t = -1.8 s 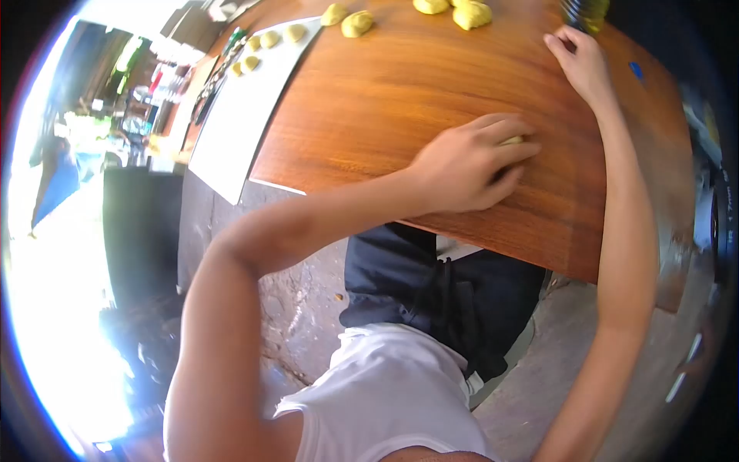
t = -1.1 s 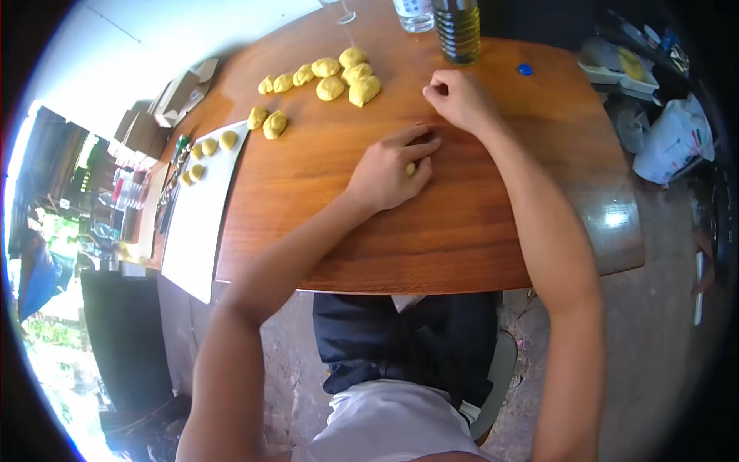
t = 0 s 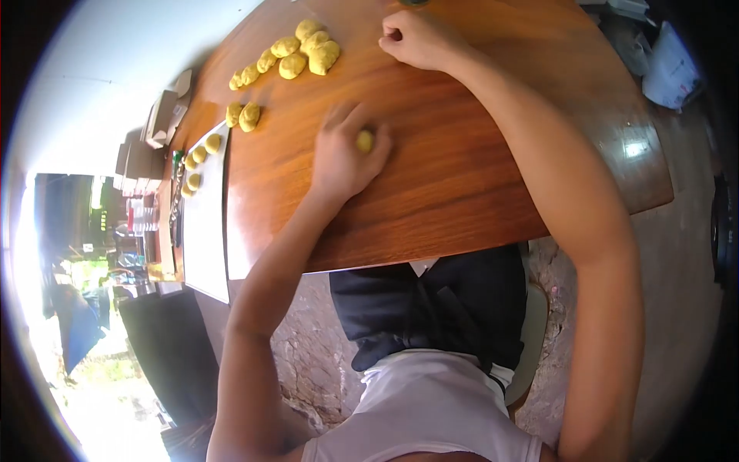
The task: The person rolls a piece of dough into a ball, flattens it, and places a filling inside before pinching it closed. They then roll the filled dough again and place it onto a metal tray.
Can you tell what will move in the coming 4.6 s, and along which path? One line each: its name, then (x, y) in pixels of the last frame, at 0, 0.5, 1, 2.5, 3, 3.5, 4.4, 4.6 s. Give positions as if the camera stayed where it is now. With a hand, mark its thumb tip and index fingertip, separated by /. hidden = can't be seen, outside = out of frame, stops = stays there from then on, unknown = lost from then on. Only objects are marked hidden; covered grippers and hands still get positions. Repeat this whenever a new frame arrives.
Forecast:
yellow dough ball: (364, 141) (363, 127) (340, 145) (357, 109) (355, 117) hidden hidden hidden
left hand: (380, 133)/(376, 125) (380, 118)/(372, 114) (348, 135)/(343, 129) (365, 101)/(370, 82) (369, 112)/(370, 88) (368, 88)/(361, 76) (366, 91)/(364, 84) (363, 94)/(360, 85)
right hand: (382, 40)/(397, 42) (382, 39)/(393, 41) (385, 37)/(397, 38) (382, 44)/(395, 44) (385, 45)/(396, 44) (318, 181)/(318, 158) (315, 396)/(307, 342) (317, 356)/(319, 302)

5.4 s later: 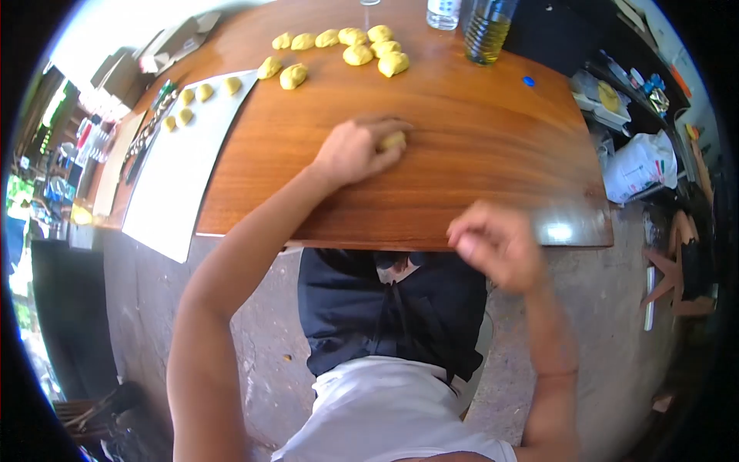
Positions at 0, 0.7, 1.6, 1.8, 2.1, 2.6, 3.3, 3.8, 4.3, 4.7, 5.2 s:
yellow dough ball: (393, 142) hidden hidden (396, 156) (393, 158) (389, 161) (409, 129) (397, 130) (394, 134) (393, 165) (403, 175)
left hand: (401, 146)/(411, 129) (449, 126)/(448, 112) (428, 150)/(434, 139) (409, 156)/(410, 146) (431, 159)/(432, 151) (404, 166)/(406, 155) (425, 132)/(430, 116) (414, 131)/(423, 112) (414, 134)/(419, 117) (405, 178)/(421, 160) (412, 183)/(426, 170)
right hand: (456, 240)/(450, 231) (468, 85)/(468, 88) (468, 82)/(468, 84) (467, 83)/(467, 86) (468, 84)/(468, 86) (462, 86)/(463, 84) (468, 86)/(468, 85) (465, 85)/(465, 86) (464, 86)/(465, 87) stops

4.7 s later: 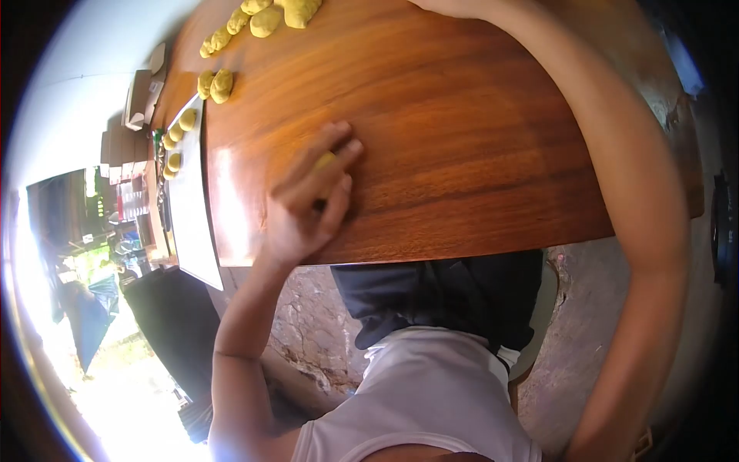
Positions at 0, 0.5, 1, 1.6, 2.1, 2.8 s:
yellow dough ball: (324, 163) (339, 174) (323, 171) (314, 148) (300, 120) (351, 147)
left hand: (351, 168)/(365, 134) (360, 174)/(373, 149) (348, 166)/(345, 158) (339, 135)/(337, 122) (342, 92)/(336, 88) (378, 159)/(374, 149)

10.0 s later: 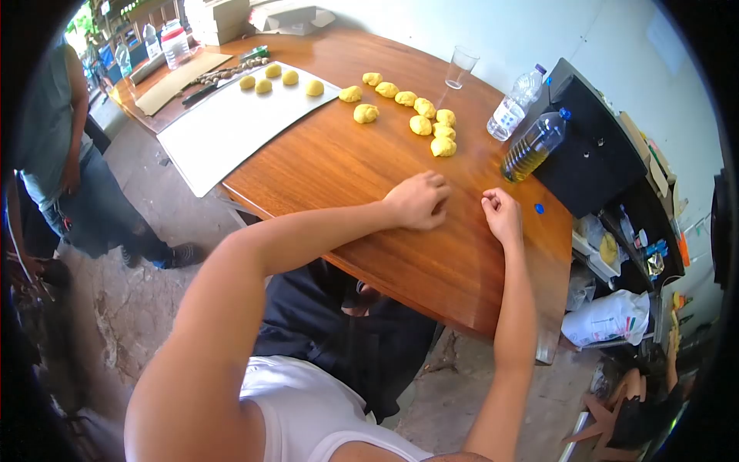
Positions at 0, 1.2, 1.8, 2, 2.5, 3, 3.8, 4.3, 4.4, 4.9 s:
yellow dough ball: hidden (398, 209) (403, 192) hidden hidden hidden (416, 204) (406, 203) stops
left hand: (438, 212)/(434, 201) (414, 219)/(409, 212) (408, 204)/(404, 193) (419, 241)/(421, 233) (397, 238)/(402, 229) (443, 206)/(443, 203) (418, 138)/(414, 147) (414, 140)/(412, 146) (413, 140)/(411, 147) (414, 152)/(412, 156)
right hand: (484, 199)/(487, 196) (485, 198)/(488, 195) (484, 194)/(486, 193) (487, 197)/(488, 197) (487, 198)/(487, 198) (480, 191)/(483, 192) (423, 221)/(421, 188) (398, 214)/(406, 191) (393, 212)/(401, 190) (395, 207)/(405, 197)

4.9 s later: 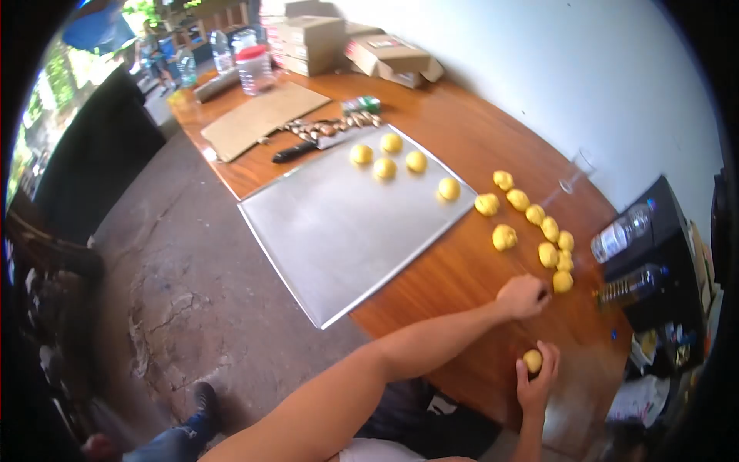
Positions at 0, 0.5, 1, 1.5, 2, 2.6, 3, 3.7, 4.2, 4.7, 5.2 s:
yellow dough ball: (532, 360) (531, 361) (534, 359) (529, 360) (533, 360) (534, 359) (534, 359) (534, 359) (528, 334) (520, 305) (414, 185)
left hand: (545, 297)/(539, 296) (543, 298)/(536, 297) (523, 359)/(537, 351) (517, 358)/(533, 344) (520, 362)/(539, 345) (521, 351)/(533, 343) (534, 318)/(526, 328) (539, 325)/(530, 326) (532, 361)/(533, 349) (523, 323)/(521, 300) (413, 197)/(424, 184)
right hand: (523, 359)/(533, 350) (522, 361)/(533, 347) (527, 374)/(545, 355) (531, 377)/(543, 360) (533, 381)/(554, 347) (540, 372)/(562, 346) (544, 373)/(556, 354) (542, 371)/(556, 353) (553, 389)/(552, 382) (551, 390)/(549, 384) (547, 386)/(544, 381)

